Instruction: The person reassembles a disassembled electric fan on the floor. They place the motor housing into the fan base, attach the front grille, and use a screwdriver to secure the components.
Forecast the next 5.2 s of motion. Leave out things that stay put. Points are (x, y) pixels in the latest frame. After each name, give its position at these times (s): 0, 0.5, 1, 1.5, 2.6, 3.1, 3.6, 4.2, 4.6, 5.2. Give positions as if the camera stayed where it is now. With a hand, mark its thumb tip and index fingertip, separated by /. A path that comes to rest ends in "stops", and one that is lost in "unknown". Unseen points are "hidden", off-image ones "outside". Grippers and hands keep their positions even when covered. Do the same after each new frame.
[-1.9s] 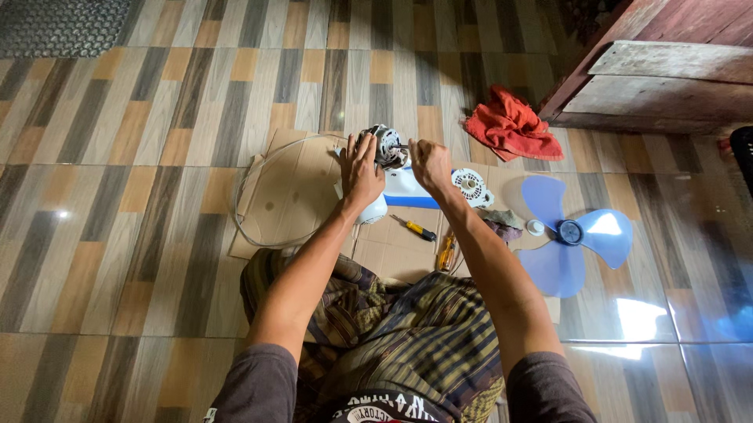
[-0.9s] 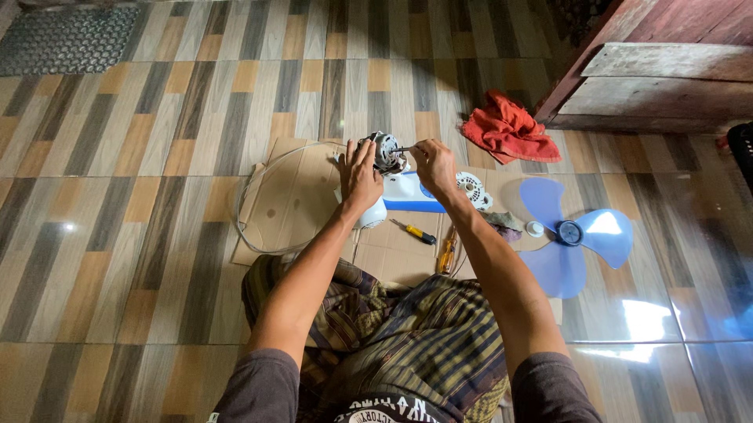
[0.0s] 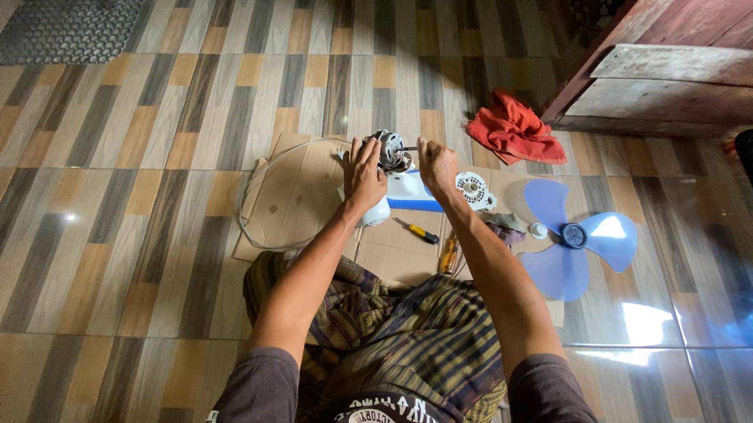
white plastic motor housing: (375, 210) (375, 210) (375, 210) (375, 210) (375, 210) (375, 210) (375, 210) (375, 210) (370, 192) (364, 192)
left hand: (378, 172)/(375, 142) (376, 174)/(375, 141) (374, 175)/(374, 142) (374, 176)/(375, 142) (375, 176)/(376, 143) (374, 178)/(376, 142) (375, 179)/(376, 142) (377, 174)/(360, 135) (373, 194)/(343, 161) (379, 206)/(343, 180)
right hand: (420, 139)/(432, 161) (415, 141)/(425, 159) (416, 150)/(420, 147) (414, 143)/(423, 156) (414, 152)/(418, 144) (417, 145)/(420, 147) (422, 140)/(427, 163) (414, 144)/(423, 147) (415, 143)/(417, 139) (413, 138)/(423, 152)

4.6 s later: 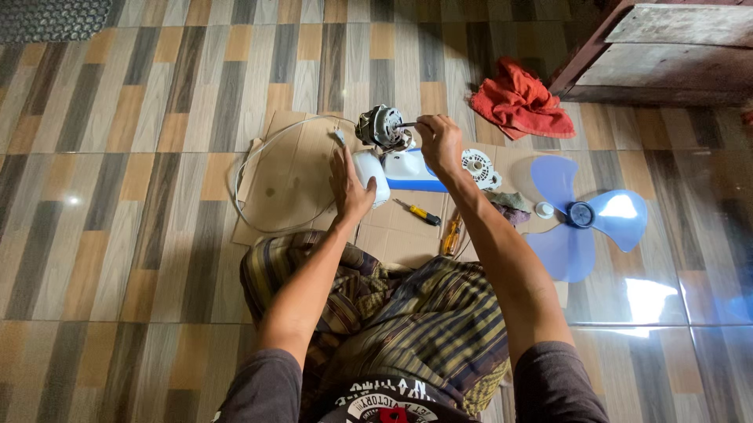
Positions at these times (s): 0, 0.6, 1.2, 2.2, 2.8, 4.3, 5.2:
blue and white fan body with motor: (399, 159) (398, 159) (396, 160) (406, 163) (406, 169) (396, 181) (389, 184)
white plastic motor housing: (371, 177) (365, 177) (356, 174) (345, 167) (338, 166) (342, 146) (351, 125)
left hand: (374, 179)/(343, 145) (381, 191)/(343, 164) (373, 195)/(332, 176) (349, 185)/(319, 159) (318, 153)/(324, 154) (302, 133)/(333, 129) (309, 115)/(338, 110)
right hand: (418, 125)/(419, 120) (416, 120)/(426, 134) (423, 114)/(428, 141) (395, 177)/(411, 148) (400, 165)/(409, 155) (379, 181)/(389, 166) (366, 174)/(380, 163)

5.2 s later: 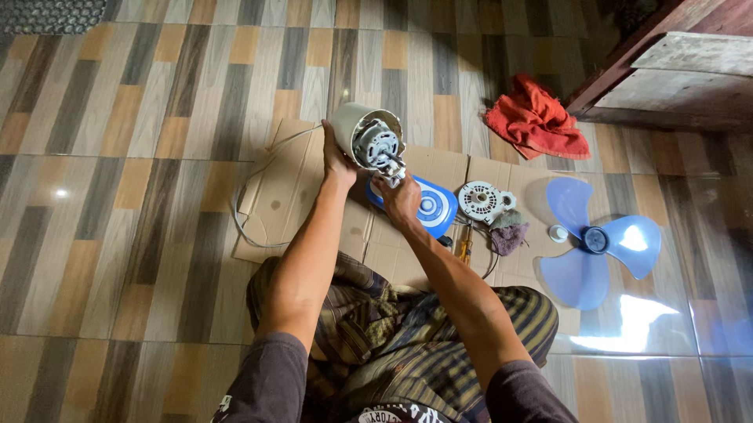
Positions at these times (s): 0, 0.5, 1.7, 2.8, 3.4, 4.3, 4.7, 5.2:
blue and white fan body with motor: (398, 190) (395, 192) (389, 197) (393, 202) (396, 205) (403, 201) (397, 207) (397, 212)
white plastic motor housing: (362, 130) (360, 130) (363, 138) (361, 146) (360, 147) (377, 141) (374, 139) (372, 138)
round white perforated motor cover: (480, 201) (480, 201) (480, 201) (484, 188) (494, 189) (440, 153) (387, 168) (386, 162)
left hand: (320, 119)/(349, 113) (324, 118)/(355, 112) (331, 128)/(356, 121) (327, 138)/(353, 130) (326, 141)/(351, 133) (340, 128)/(367, 121) (344, 131)/(371, 125) (344, 133)/(371, 126)
right hand: (375, 180)/(390, 169) (369, 183)/(391, 177) (375, 200)/(393, 177) (441, 199)/(469, 176) (447, 211)/(477, 180) (418, 168)/(460, 131) (384, 181)/(433, 131) (366, 177)/(420, 130)

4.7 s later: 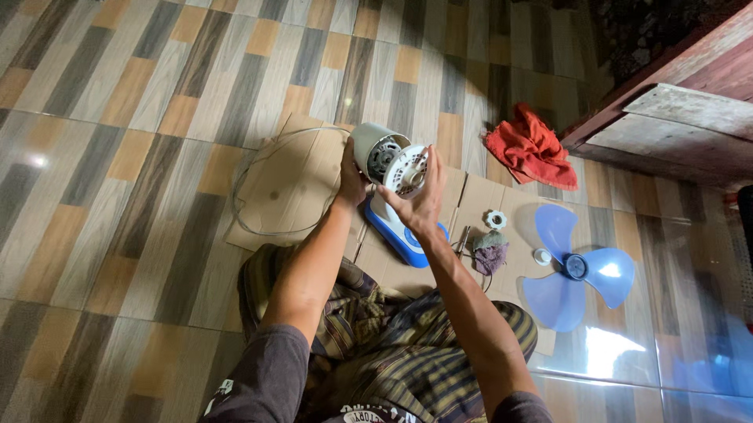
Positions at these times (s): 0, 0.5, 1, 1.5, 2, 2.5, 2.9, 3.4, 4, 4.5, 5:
blue and white fan body with motor: (388, 217) (388, 222) (388, 221) (395, 212) (397, 208) stops
white plastic motor housing: (374, 148) (372, 147) (370, 146) (370, 145) (370, 141) (380, 129) (389, 125) (382, 129) (387, 126) stops
round white perforated motor cover: (407, 172) (394, 166) (391, 162) (391, 161) (390, 155) (394, 150) (399, 145) (392, 149) (395, 150) (397, 149) (399, 144)
left hand: (347, 136)/(373, 135) (346, 138)/(373, 135) (342, 138)/(370, 134) (343, 140)/(370, 138) (340, 148)/(366, 142) (349, 129)/(385, 130) (362, 119)/(395, 129) (352, 120)/(364, 115) (377, 124)/(379, 115) (366, 120)/(376, 114) (366, 134)/(364, 120)
right hand: (380, 190)/(434, 148) (363, 184)/(421, 145) (358, 183)/(413, 138) (434, 152)/(409, 143) (430, 150)/(399, 146) (429, 154)/(401, 148) (430, 157)/(412, 149) (416, 153)/(407, 144) (412, 150)/(405, 141) (403, 164)/(414, 134) (402, 170)/(406, 144)

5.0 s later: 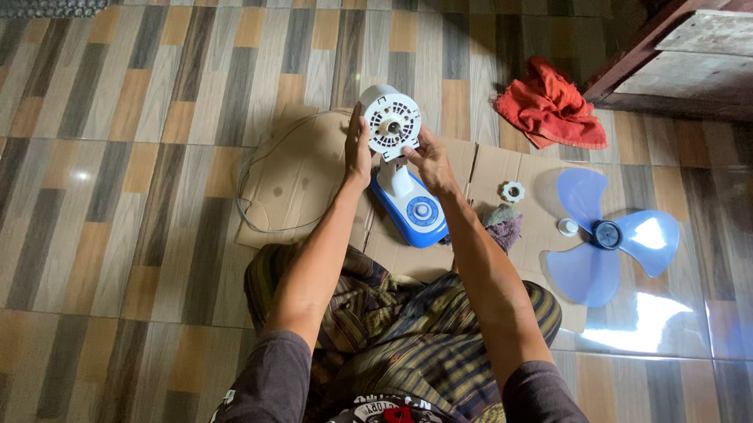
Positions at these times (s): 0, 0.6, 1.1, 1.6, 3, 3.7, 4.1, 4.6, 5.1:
left hand: (361, 119)/(360, 104) (371, 123)/(360, 106) (373, 118)/(361, 104) stops
right hand: (402, 151)/(405, 123) (399, 146)/(400, 124) (397, 147)/(404, 119) (409, 125)/(409, 117) (407, 124)/(406, 114) (401, 111)/(402, 103) (397, 113)/(402, 104) (394, 110)/(401, 103) (403, 132)/(407, 111)

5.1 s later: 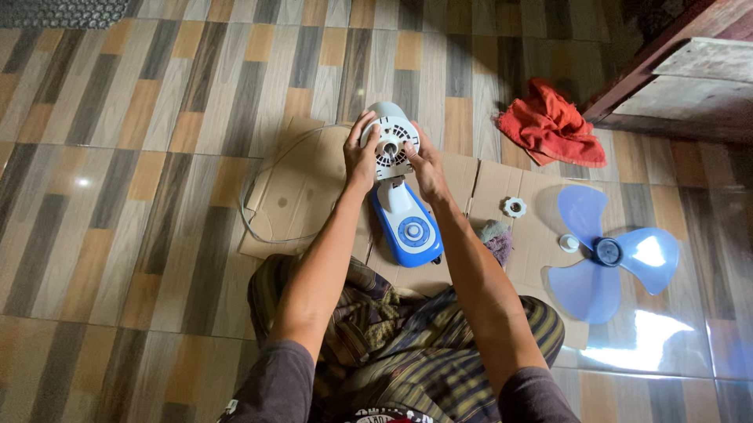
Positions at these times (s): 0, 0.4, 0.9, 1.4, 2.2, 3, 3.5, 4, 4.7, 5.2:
left hand: (377, 128)/(375, 116) (374, 127)/(371, 117) (376, 128)/(373, 117) (372, 135)/(375, 119) (363, 122)/(368, 116) (375, 136)/(369, 113) (372, 134)/(365, 118) (387, 163)/(366, 144) (395, 170)/(386, 152) (392, 173)/(385, 152)
right hand: (407, 144)/(411, 124) (407, 140)/(409, 124) (409, 139)/(410, 125) (413, 142)/(415, 127) (372, 170)/(431, 128) (371, 168)/(438, 126) (375, 171)/(439, 127) (400, 173)/(415, 146) (397, 172)/(402, 156) (397, 173)/(405, 151)

